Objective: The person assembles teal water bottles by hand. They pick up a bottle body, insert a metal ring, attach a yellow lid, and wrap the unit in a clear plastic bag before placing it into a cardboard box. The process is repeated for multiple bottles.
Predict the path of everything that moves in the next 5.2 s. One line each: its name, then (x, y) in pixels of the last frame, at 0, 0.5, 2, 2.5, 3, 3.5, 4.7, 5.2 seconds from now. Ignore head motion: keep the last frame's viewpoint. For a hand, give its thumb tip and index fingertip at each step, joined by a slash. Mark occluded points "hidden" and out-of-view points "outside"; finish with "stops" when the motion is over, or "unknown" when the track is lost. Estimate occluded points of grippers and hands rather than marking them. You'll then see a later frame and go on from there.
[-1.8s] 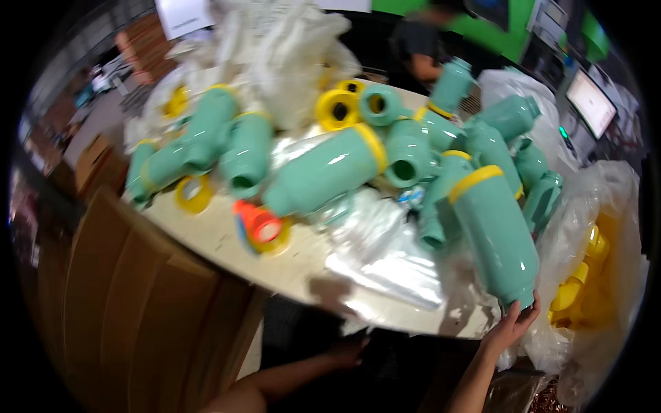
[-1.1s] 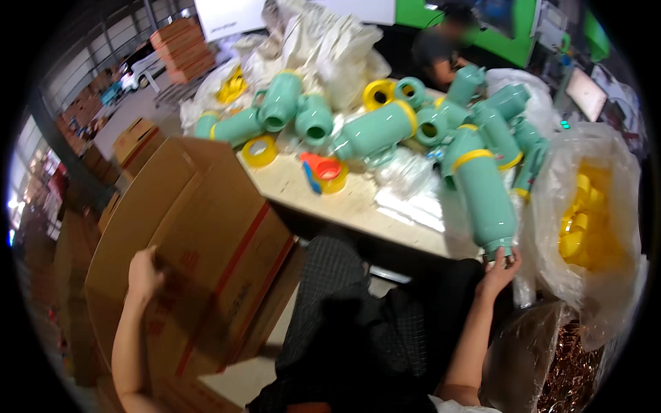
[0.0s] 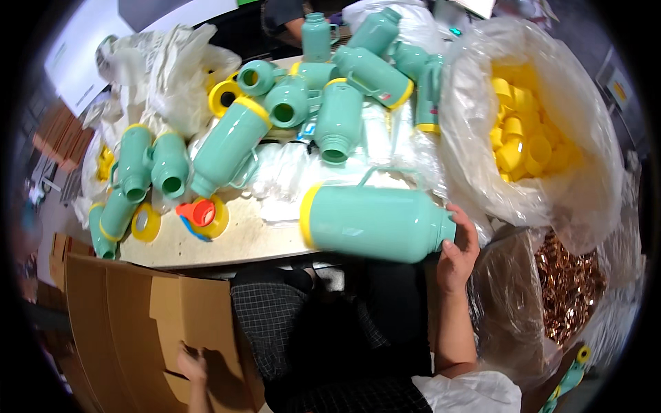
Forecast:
teal bottle with yellow base: (374, 222) (353, 330) (338, 329) (337, 333) (337, 339) (343, 280) (336, 305) (359, 316)
teal bottle with yellow base: hidden hidden hidden hidden hidden hidden (292, 199) (306, 233)
copper metal ring: hidden hidden (335, 292) (336, 313) (321, 320) hidden hidden hidden
left hand: (197, 349)/(183, 345) (323, 275)/(329, 238) (317, 285)/(319, 264) (311, 305)/(314, 285) (299, 287)/(314, 287) (307, 296)/(316, 283) (290, 328)/(298, 301) (302, 264)/(297, 212)
right hand: (445, 243)/(452, 217) (350, 283)/(351, 263) (353, 288)/(360, 284) (357, 303)/(359, 293) (331, 287)/(322, 283) (363, 375)/(357, 353) (398, 309)/(403, 274) (408, 294)/(393, 271)

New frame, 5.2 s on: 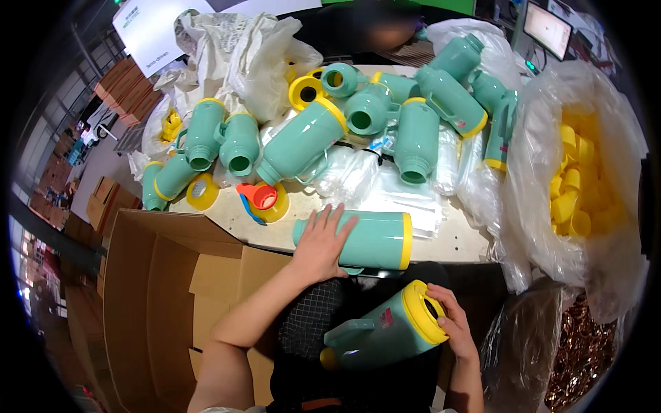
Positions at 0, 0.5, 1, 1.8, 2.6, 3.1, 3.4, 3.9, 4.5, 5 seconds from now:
teal bottle with yellow base: (387, 330) (384, 325) (389, 314) (397, 320) (208, 329) hidden hidden hidden hidden hidden
teal bottle with yellow base: (356, 240) (265, 109) (268, 116) stops
teal bottle with yellow base: (416, 139) (416, 139) (416, 139) (416, 139) (416, 139) (419, 138) (438, 169) (410, 351) (371, 333) (337, 329)
copper metal ring: hidden hidden hidden hidden hidden hidden hidden hidden (544, 287) (349, 308)
yellow cup lid: (329, 358) (326, 356) hidden hidden (215, 388) hidden hidden hidden hidden hidden
clear plastic bag: hidden hidden (391, 207) (413, 237) (206, 305) hidden hidden hidden hidden hidden
left hand: (345, 268)/(353, 217) (262, 155)/(246, 109) (383, 212)/(382, 213) (378, 255)/(372, 260) (189, 345)/(181, 324) (235, 380)/(230, 360) (226, 290)/(213, 267) (383, 294)/(397, 260) (348, 268)/(361, 254) (338, 297)/(344, 276)
right hand: (438, 321)/(430, 295) (433, 313)/(427, 283) (414, 311)/(406, 276) (467, 257)/(470, 260) (256, 368)/(245, 348) (415, 162)/(422, 175) (456, 227)/(465, 217) (534, 312)/(532, 312) (537, 293)/(535, 287) (365, 309)/(372, 303)

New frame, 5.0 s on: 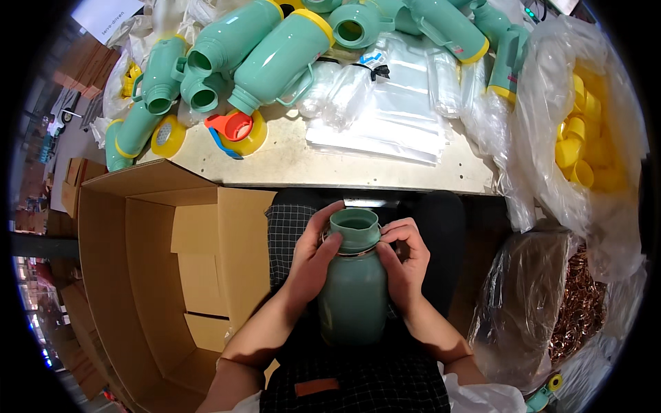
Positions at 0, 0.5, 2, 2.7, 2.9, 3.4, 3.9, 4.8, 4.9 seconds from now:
teal bottle with yellow base: (354, 284) (363, 281) (407, 281) (366, 299) (366, 270) (336, 222) (420, 267) stops
copper metal ring: (354, 248) (361, 250) hidden (370, 318) (370, 290) hidden hidden hidden hidden
yellow cup lid: hidden hidden hidden (568, 170) (528, 215) (366, 303) (355, 285) hidden hidden
left hand: (341, 236)/(344, 209) (361, 252)/(353, 216) (351, 234)/(370, 235) (326, 324)/(327, 300) (326, 298)/(330, 275) (290, 250)/(294, 210) (413, 188)/(415, 172) (412, 204)/(410, 196) (408, 216)/(409, 206)
right hand: (374, 248)/(382, 241) (383, 257)/(391, 247) (413, 352)/(422, 305) (559, 175)/(581, 169) (540, 223)/(541, 197) (404, 297)/(417, 261) (436, 271)/(426, 223) (465, 193)/(467, 196) (480, 196)/(482, 201)

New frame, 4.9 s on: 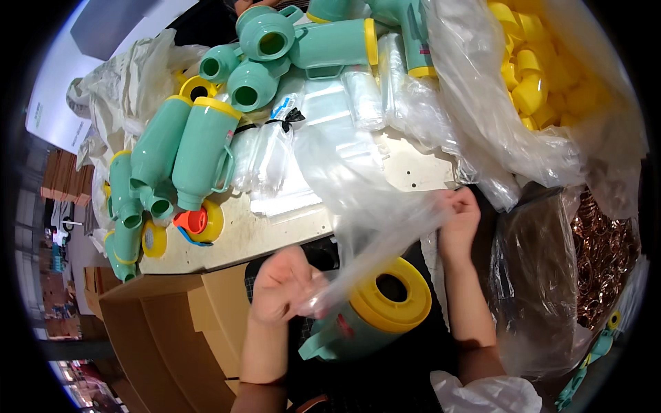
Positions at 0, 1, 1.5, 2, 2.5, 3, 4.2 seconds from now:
teal bottle with yellow base: (367, 315) (213, 388) hidden hidden hidden hidden outside
teal bottle with yellow base: (333, 44) (333, 44) (333, 44) (344, 67) (344, 81) (342, 327) (316, 337)
clear plastic bag: (362, 212) (226, 373) hidden hidden hidden hidden outside
left hand: (333, 270)/(330, 260) (219, 387)/(216, 375) (263, 398)/(254, 388) (237, 296)/(225, 279) (327, 263)/(320, 242) (274, 296)/(294, 253) (275, 295)/(290, 249)
right hand: (432, 203)/(437, 206) (287, 402)/(256, 376) (354, 111)/(367, 98) (372, 63)/(387, 65) (358, 104)/(383, 96) (461, 331)/(456, 325) (339, 300)/(332, 297)

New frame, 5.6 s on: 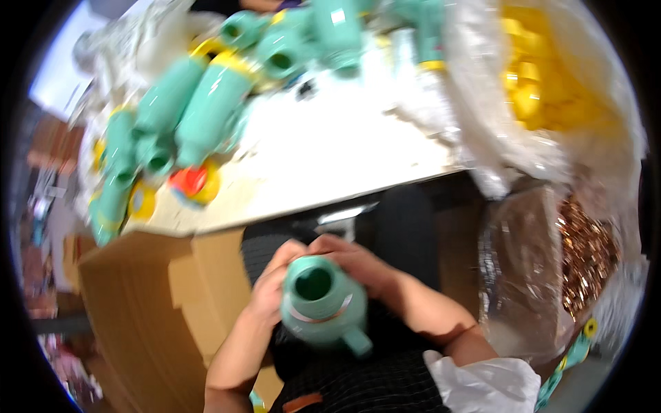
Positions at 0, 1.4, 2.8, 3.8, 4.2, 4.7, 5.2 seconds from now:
teal bottle with yellow base: (323, 305) (347, 243) (374, 267) (373, 274) (373, 274) (338, 265) (177, 357)
copper metal ring: (318, 308) (374, 295) hidden hidden hidden hidden hidden
yellow cup lid: hidden (513, 77) hidden hidden hidden hidden (181, 394)
clear plastic bag: hidden hidden hidden (354, 144) (369, 174) (344, 248) (178, 350)
left hand: (296, 267)/(303, 258) (330, 282)/(327, 259) (348, 307)/(357, 270) (349, 183)/(354, 191) (333, 202)/(332, 205) (309, 322)/(291, 298) (193, 366)/(187, 351)
right hand: (319, 252)/(312, 253) (505, 92)/(531, 79) (398, 233)/(383, 203) (376, 193)/(374, 193) (419, 186)/(423, 184) (361, 317)/(358, 292) (271, 379)/(242, 362)

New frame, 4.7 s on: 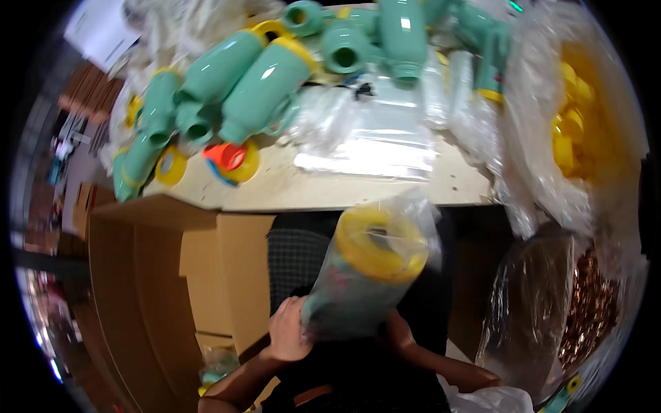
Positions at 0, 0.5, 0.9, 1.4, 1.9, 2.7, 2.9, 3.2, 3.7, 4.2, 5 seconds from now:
teal bottle with yellow base: (364, 274) (168, 320) hidden hidden hidden hidden hidden hidden hidden hidden hidden
teal bottle with yellow base: (493, 64) (493, 64) (493, 64) (497, 60) (367, 285) (345, 286) (354, 288) (354, 291) (347, 292) (361, 296) (349, 306)
copper metal ring: hidden hidden hidden hidden hidden hidden hidden hidden (566, 311) (536, 244) (352, 285)
clear plastic bag: (374, 258) (172, 314) hidden hidden hidden hidden hidden hidden hidden hidden hidden
left hand: (321, 323)/(311, 296) (182, 334)/(181, 317) (212, 351)/(210, 346) (213, 292)/(203, 274) (334, 240)/(331, 198) (336, 238)/(341, 212) (350, 232)/(356, 212) (347, 230)/(358, 214) (334, 229)/(344, 212) (343, 238)/(356, 214) (328, 276)/(335, 247)
right hand: (369, 329)/(373, 304) (264, 370)/(239, 345) (406, 210)/(410, 196) (488, 54)/(502, 55) (373, 333)/(378, 323) (566, 276)/(579, 260) (562, 325)/(575, 312) (574, 330)/(577, 326) (564, 311)/(563, 315) (555, 255)/(558, 239) (380, 270)/(376, 258)

